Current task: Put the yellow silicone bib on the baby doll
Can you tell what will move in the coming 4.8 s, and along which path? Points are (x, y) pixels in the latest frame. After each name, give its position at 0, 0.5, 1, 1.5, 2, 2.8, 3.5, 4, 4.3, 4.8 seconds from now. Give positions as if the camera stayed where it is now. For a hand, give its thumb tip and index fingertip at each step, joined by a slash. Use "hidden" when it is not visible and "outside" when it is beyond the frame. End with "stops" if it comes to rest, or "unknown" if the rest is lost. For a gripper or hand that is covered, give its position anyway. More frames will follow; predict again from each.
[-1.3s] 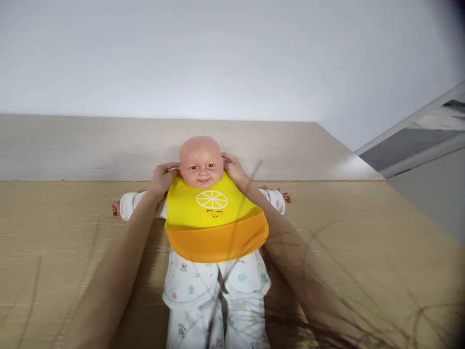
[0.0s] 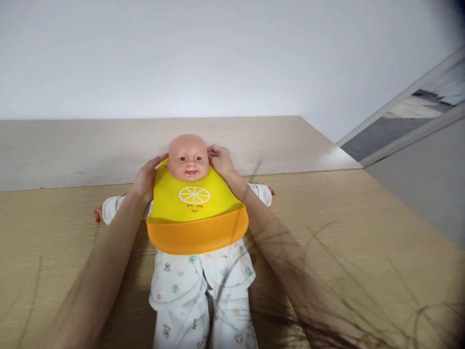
yellow silicone bib with orange pocket: (196, 210) (195, 210) (195, 211) (195, 209) (196, 207) (195, 207) (192, 200) (190, 208) (188, 223) (187, 225)
baby doll in white pajamas: (200, 258) (200, 257) (199, 257) (199, 255) (199, 253) (193, 250) stops
left hand: (164, 157)/(174, 156) (162, 156)/(173, 158) (157, 150)/(170, 154) (159, 153)/(171, 158) (164, 155)/(173, 159) (169, 171)/(169, 167) (166, 176)/(165, 166) (151, 197)/(149, 179) (151, 246)/(144, 216) (141, 308)/(136, 260)
right hand: (206, 157)/(202, 154) (208, 157)/(201, 156) (207, 155)/(200, 153) (206, 160)/(200, 158) (208, 164)/(201, 162) (208, 165)/(205, 166) (216, 180)/(214, 168) (235, 203)/(228, 192) (231, 239)/(228, 204) (248, 276)/(245, 247)

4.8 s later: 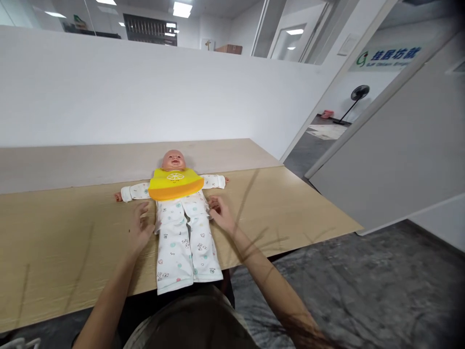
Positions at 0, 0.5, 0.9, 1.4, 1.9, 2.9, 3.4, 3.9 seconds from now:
left hand: (154, 228)/(150, 205) (154, 229)/(155, 226) (151, 229)/(152, 231) (154, 267)/(152, 285) (183, 316)/(193, 308) (182, 295)/(188, 279) (186, 291)/(190, 279) (190, 295)/(192, 280)
right hand: (209, 210)/(208, 199) (210, 215)/(207, 212) (211, 215)/(211, 214) (219, 230)/(217, 234) (219, 289)/(213, 293) (209, 313)/(201, 284) (204, 296)/(198, 273) (205, 298)/(193, 269)

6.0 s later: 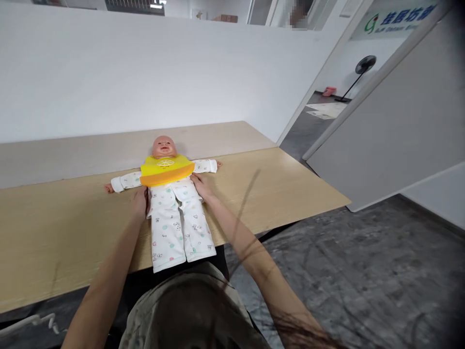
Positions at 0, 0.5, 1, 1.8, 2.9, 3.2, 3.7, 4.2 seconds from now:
right hand: (191, 176)/(187, 176) (191, 174)/(185, 173) (190, 176)/(186, 173) (189, 172)/(192, 162) (200, 200)/(196, 188) (201, 197)/(200, 195) (200, 200)/(202, 199) (213, 234)/(211, 237)

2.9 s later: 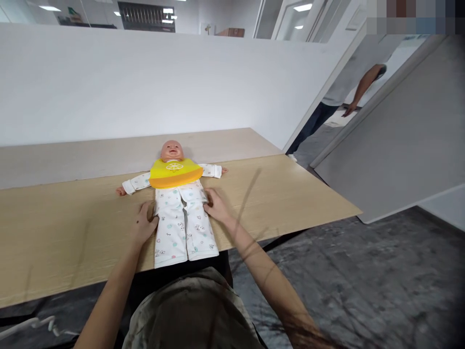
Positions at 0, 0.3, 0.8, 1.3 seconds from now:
left hand: (155, 217)/(155, 203) (154, 213)/(155, 212) (154, 215)/(153, 222) unknown
right hand: (206, 203)/(202, 191) (207, 201)/(206, 199) (206, 203)/(208, 203) (218, 237)/(217, 240)

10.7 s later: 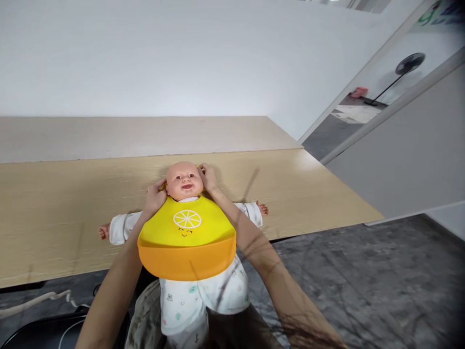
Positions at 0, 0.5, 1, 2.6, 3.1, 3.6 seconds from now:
yellow silicone bib with orange pocket: (187, 235) (187, 235) (187, 234) (207, 222) (267, 179) (278, 184)
left hand: (167, 193)/(175, 182) (167, 191)/(174, 181) (166, 188)/(170, 180) (136, 204)/(138, 201) (147, 213)/(148, 213) (147, 213)/(147, 218)

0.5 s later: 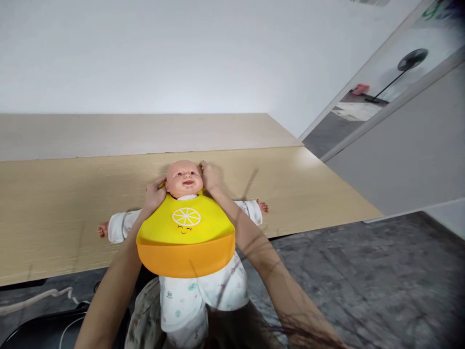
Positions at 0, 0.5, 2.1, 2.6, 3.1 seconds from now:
yellow silicone bib with orange pocket: (186, 233) (186, 232) (206, 220) (267, 176) (277, 182)
left hand: (166, 189)/(173, 179) (165, 187)/(169, 178) (134, 202)/(136, 199) (146, 212)/(147, 212) (146, 211)/(146, 217)

